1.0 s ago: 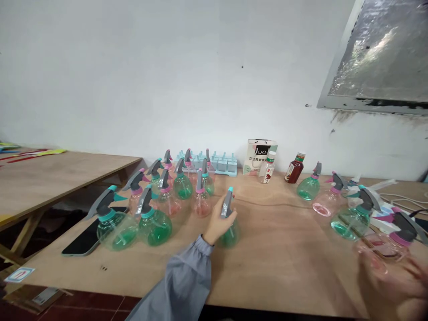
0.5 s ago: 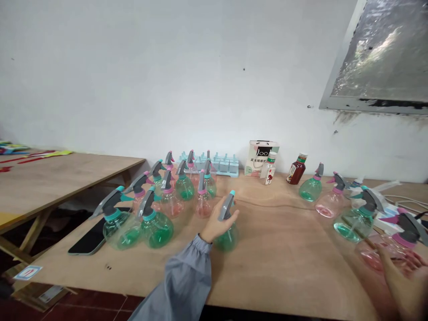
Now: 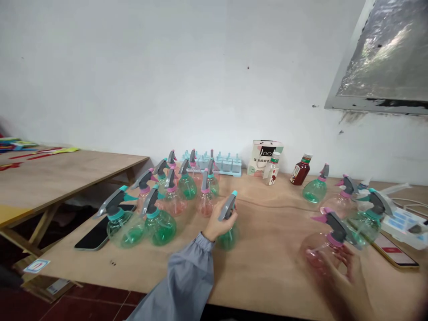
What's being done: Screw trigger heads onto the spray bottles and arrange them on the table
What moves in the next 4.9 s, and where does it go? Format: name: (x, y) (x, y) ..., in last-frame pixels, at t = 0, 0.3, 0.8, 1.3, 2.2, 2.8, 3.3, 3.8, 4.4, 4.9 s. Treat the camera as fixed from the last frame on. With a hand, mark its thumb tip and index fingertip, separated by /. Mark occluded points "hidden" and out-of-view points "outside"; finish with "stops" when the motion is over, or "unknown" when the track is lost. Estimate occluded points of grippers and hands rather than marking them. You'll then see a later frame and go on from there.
green spray bottle with grey and teal trigger: (227, 230) (226, 230) (215, 236) (192, 225) stops
pink spray bottle with grey and pink trigger: (319, 245) (299, 242) (285, 238) (263, 231) (232, 231) (232, 230) (230, 229) (230, 230) (236, 218) (233, 175)
green spray bottle with grey and teal trigger: (365, 224) (365, 224) (365, 224) (365, 224) hidden hidden (293, 228) (281, 227) stops
left hand: (235, 212)/(236, 209) (234, 212)/(235, 208) (226, 215)/(227, 209) (199, 206)/(186, 195) (243, 214)/(246, 202) (240, 210)/(239, 210) (242, 210)/(239, 198) (245, 209)/(242, 206) (241, 219)/(236, 202) (237, 177)/(225, 172)

